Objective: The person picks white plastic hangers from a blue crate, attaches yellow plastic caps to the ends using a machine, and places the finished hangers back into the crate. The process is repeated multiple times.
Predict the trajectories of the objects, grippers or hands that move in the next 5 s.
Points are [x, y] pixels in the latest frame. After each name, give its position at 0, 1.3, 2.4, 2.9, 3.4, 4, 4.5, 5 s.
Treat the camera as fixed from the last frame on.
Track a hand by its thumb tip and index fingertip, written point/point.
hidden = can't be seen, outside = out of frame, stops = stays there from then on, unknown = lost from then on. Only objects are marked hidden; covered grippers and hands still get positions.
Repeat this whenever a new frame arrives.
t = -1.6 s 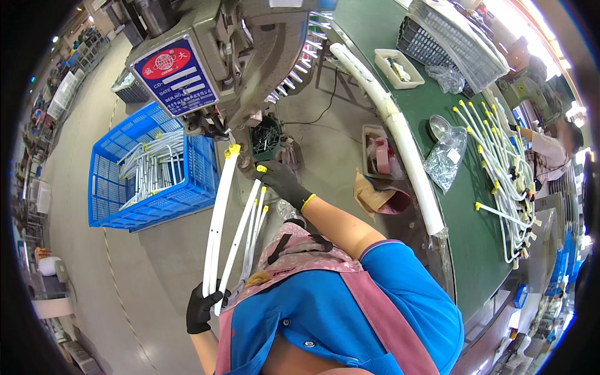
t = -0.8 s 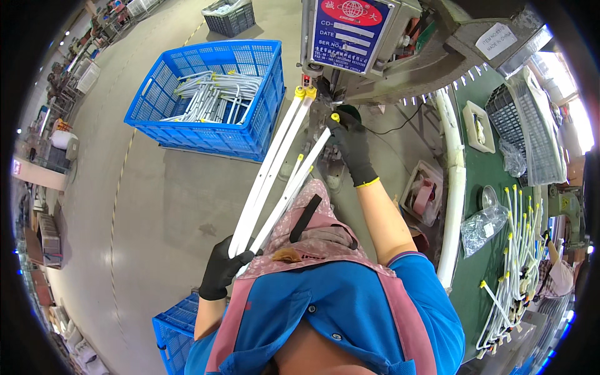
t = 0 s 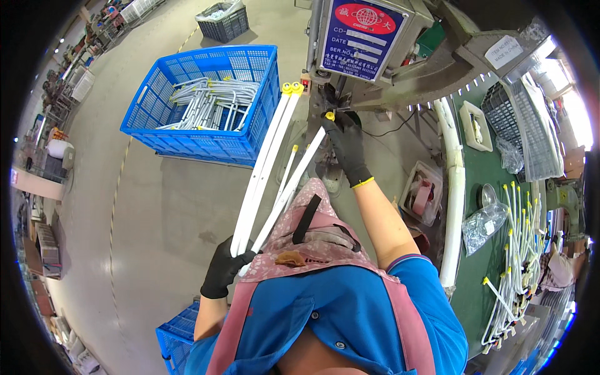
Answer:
bunch of white U-shaped tubes with yellow caps: [265, 187] [259, 171] [253, 183] [258, 184] [252, 195] [257, 203] [258, 211] [215, 225]
left hand: [252, 254]/[250, 246] [224, 227]/[226, 215] [210, 224]/[220, 220] [224, 235]/[230, 232] [230, 227]/[236, 229] [243, 228]/[252, 235] [245, 231]/[251, 246] [226, 241]/[219, 226]
right hand: [326, 122]/[326, 118] [333, 120]/[334, 111] [321, 115]/[321, 109] [317, 120]/[318, 119] [314, 130]/[323, 126] [317, 184]/[316, 181] [340, 189]/[334, 190] [323, 205]/[315, 207]

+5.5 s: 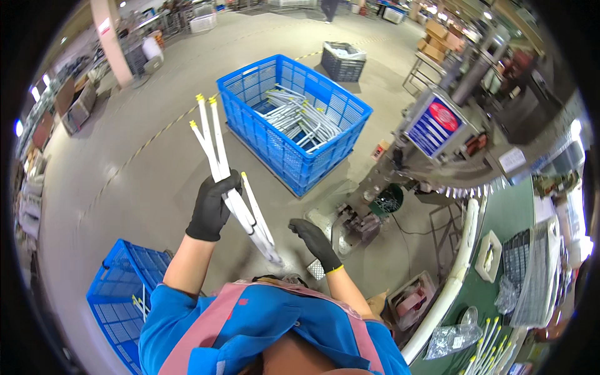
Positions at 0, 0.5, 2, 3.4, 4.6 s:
bunch of white U-shaped tubes with yellow caps: [234, 199] [120, 324] [170, 371] [226, 372] [213, 372]
left hand: [232, 177]/[235, 176] [72, 314]/[77, 284] [178, 364]/[177, 368] [251, 353]/[250, 357] [215, 326]/[214, 328]
right hand: [297, 227]/[290, 223] [188, 322]/[177, 316] [203, 358]/[195, 354] [186, 278]/[185, 276] [145, 277]/[144, 275]

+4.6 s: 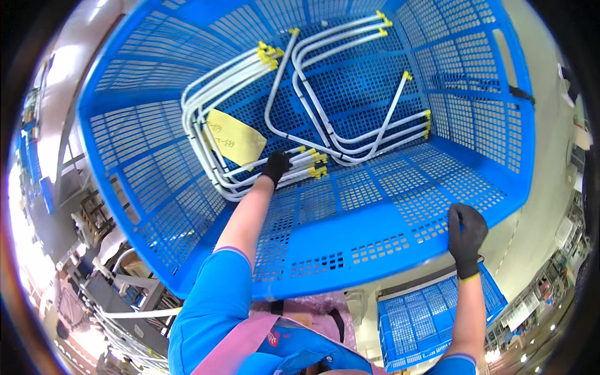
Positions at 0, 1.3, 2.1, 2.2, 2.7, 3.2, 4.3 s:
bunch of white U-shaped tubes with yellow caps: [204, 150] [213, 150] [218, 232] [218, 232] [218, 232] hidden hidden
left hand: [291, 165]/[288, 157] [299, 179]/[305, 174] [285, 288]/[278, 277] [329, 283]/[324, 279] [442, 312]/[445, 303] [451, 322]/[452, 318] [417, 342]/[419, 337]
right hand: [451, 210]/[454, 208] [444, 216]/[449, 213] [363, 296]/[365, 286] [377, 310]/[377, 306] [383, 351]/[378, 346] [395, 356]/[390, 351] [388, 350]/[378, 350]

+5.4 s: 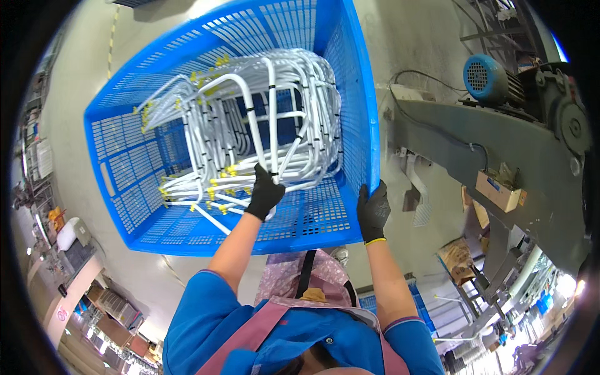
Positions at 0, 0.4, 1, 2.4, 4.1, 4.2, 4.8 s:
bunch of white U-shaped tubes with yellow caps: [262, 141] [123, 274] outside outside outside outside outside
left hand: [278, 185]/[254, 161] [169, 286]/[159, 228] outside outside outside outside [378, 371]/[373, 370]

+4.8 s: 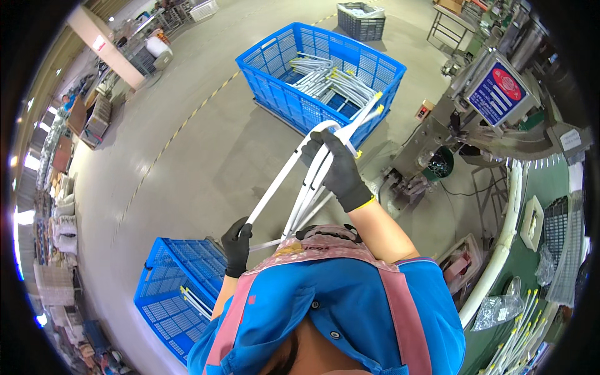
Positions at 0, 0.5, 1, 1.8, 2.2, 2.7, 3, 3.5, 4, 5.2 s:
bunch of white U-shaped tubes with yellow caps: [300, 183] [306, 167] [332, 149] [330, 162] [353, 167] [371, 177] [374, 174] [379, 179] [369, 174] [368, 178]
left hand: [248, 225]/[248, 219] [251, 224]/[249, 213] [314, 177]/[329, 174] [287, 180]/[302, 179] [298, 183]/[317, 179] [325, 190]/[336, 187] [337, 195]/[344, 191] [338, 205]/[345, 199] [322, 189]/[329, 191] [313, 188]/[330, 185]
right hand: [326, 133]/[312, 135] [331, 137]/[313, 132] [290, 193]/[289, 190] [367, 158]/[357, 151] [423, 161]/[437, 163] [438, 157]/[444, 151] [440, 146]/[444, 148] [438, 151]/[438, 145] [439, 149]/[444, 147] [437, 175]/[437, 172]

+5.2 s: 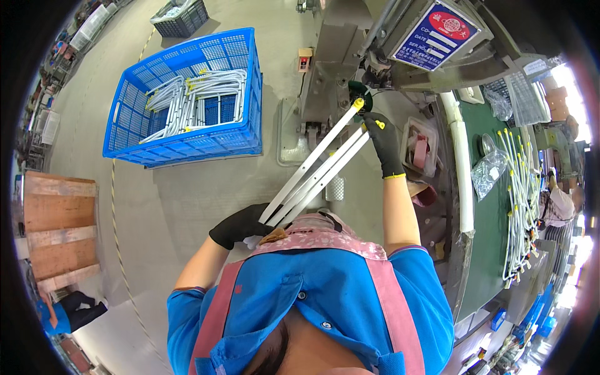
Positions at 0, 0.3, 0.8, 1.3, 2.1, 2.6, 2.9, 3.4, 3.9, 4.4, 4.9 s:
bunch of white U-shaped tubes with yellow caps: [311, 178] [314, 174] [311, 171] [313, 160] [306, 167] [298, 172] [301, 172] [300, 174] [296, 174] [304, 173] [303, 175]
left hand: [277, 233]/[285, 213] [280, 232]/[289, 212] [276, 229]/[286, 213] [281, 223]/[285, 209] [277, 220]/[281, 211] [268, 209]/[274, 206] [277, 220]/[282, 208] [279, 220]/[285, 210] [274, 220]/[278, 211] [280, 232]/[277, 213] [275, 233]/[274, 214]
right hand: [367, 121]/[364, 116] [368, 125]/[367, 115] [364, 119]/[365, 114] [367, 103]/[368, 96] [360, 99]/[362, 94] [356, 100]/[360, 94] [356, 98]/[360, 93] [356, 100]/[359, 94] [354, 97]/[359, 95] [352, 103]/[358, 99] [367, 117]/[366, 121]

